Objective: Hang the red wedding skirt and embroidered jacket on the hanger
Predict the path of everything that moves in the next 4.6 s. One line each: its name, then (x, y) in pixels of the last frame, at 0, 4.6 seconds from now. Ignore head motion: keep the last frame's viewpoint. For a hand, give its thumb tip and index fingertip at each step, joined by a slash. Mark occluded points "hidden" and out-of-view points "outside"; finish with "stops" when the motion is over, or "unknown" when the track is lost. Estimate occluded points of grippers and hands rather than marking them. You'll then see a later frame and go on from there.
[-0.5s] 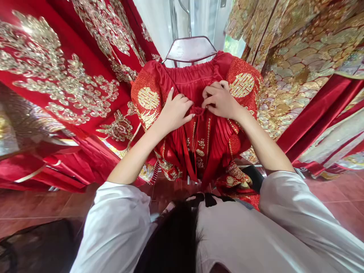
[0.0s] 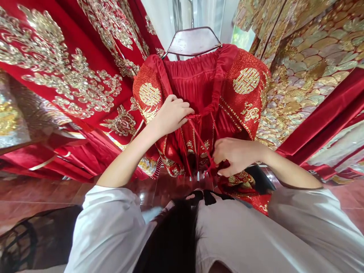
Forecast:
red gold-embroidered wedding garment: (199, 118) (185, 126)
left hand: (187, 118)/(191, 116) (136, 54)/(141, 43)
right hand: (216, 170)/(222, 166) (268, 69)/(266, 80)

